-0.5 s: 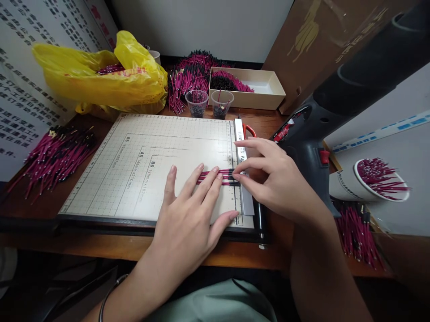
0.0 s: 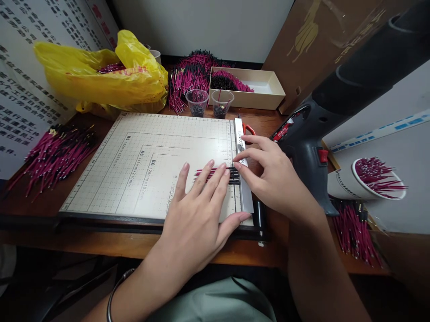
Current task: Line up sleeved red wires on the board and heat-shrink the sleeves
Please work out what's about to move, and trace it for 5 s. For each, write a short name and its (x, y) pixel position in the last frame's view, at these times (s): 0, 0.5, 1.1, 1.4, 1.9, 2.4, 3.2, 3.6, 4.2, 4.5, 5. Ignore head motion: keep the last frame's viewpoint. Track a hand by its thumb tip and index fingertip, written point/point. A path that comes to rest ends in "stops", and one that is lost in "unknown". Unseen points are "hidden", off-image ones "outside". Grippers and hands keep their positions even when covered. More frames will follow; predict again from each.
left hand: (247, 209)/(229, 170) (252, 213)/(233, 171) (254, 214)/(234, 171) (240, 210)/(221, 169) (250, 216)/(226, 171) (246, 214)/(226, 171) (248, 221)/(228, 172) (253, 226)/(232, 171) (259, 233)/(238, 171) (256, 238)/(239, 177) (259, 228)/(242, 174)
right hand: (237, 163)/(232, 163) (238, 166)/(234, 167) (236, 170)/(232, 168) (232, 173)/(230, 170) (231, 166)/(230, 167) (231, 170)/(228, 170) (235, 167)/(233, 170) (238, 173)/(232, 170) (250, 165)/(242, 157) (248, 174)/(240, 158) (238, 193)/(238, 155)

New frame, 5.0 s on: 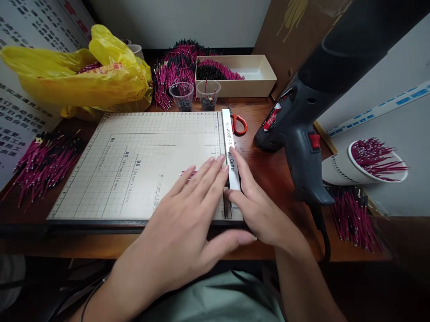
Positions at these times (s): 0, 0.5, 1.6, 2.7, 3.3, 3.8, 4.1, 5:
bunch of red wires with black sleeves: (202, 176) (216, 181) (204, 181) (202, 178) (198, 180) (208, 179) (206, 179) (194, 179)
left hand: (243, 223)/(227, 168) (212, 170)/(214, 174) (227, 217)/(217, 177) (232, 213)/(221, 175) (223, 213)/(216, 171) (210, 209)/(208, 174) (213, 215)/(210, 176) (198, 214)/(205, 176)
right hand: (226, 187)/(226, 148) (223, 186)/(217, 169) (227, 181)/(216, 177) (238, 181)/(228, 164) (229, 178)/(223, 163) (220, 176)/(215, 168) (221, 174)/(218, 172) (162, 221)/(195, 168)

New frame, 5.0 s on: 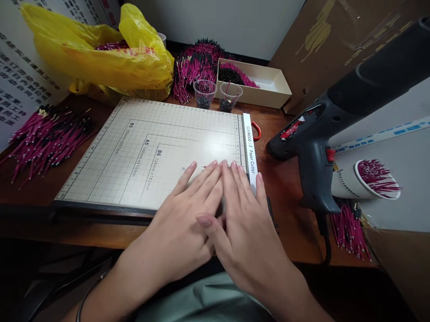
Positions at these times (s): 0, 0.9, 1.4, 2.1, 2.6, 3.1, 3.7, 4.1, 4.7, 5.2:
bunch of red wires with black sleeves: (222, 175) (222, 176) (223, 177) (208, 169) stops
left hand: (223, 210)/(230, 174) (228, 199)/(225, 169) (245, 210)/(234, 172) (212, 177)/(213, 176) (212, 183)/(212, 187) (211, 188)/(209, 193) (211, 190)/(210, 193) (209, 191)/(209, 195) stops

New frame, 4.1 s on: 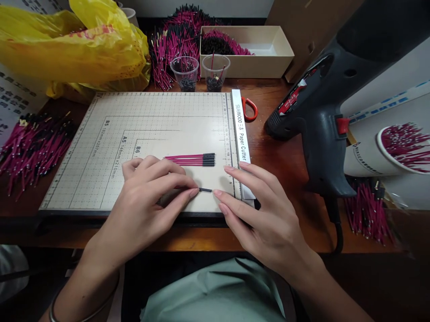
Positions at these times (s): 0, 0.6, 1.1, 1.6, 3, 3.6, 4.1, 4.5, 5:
red wire with black sleeve: hidden hidden hidden hidden hidden hidden (201, 172) (199, 183) (200, 183)
left hand: (193, 185)/(195, 190) (193, 186)/(195, 190) (195, 187)/(196, 193) (192, 188)/(196, 194) (192, 190)/(194, 196) (190, 177)/(195, 180) (196, 168)/(197, 176) (195, 179)/(196, 187) (197, 179)/(198, 187)
right hand: (225, 203)/(216, 194) (226, 197)/(223, 174) (216, 202)/(220, 177) (216, 192)/(210, 193) (226, 206)/(217, 199) (221, 199)/(225, 171) (211, 207)/(219, 179) (207, 216)/(215, 188) (207, 219)/(215, 188)

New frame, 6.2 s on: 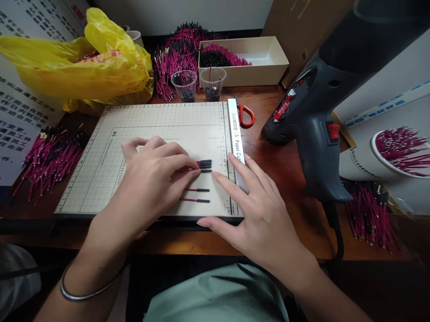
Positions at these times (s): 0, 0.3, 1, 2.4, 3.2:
red wire with black sleeve: (200, 171) (199, 181) (201, 181) (196, 181) (196, 181)
left hand: (198, 166)/(196, 175) (198, 176)/(195, 185) (200, 178)/(196, 186) (199, 164)/(197, 173) (198, 169)/(198, 178)
right hand: (198, 221)/(214, 175) (200, 222)/(212, 183) (200, 221)/(212, 186) (219, 200)/(215, 173) (220, 195)/(214, 176)

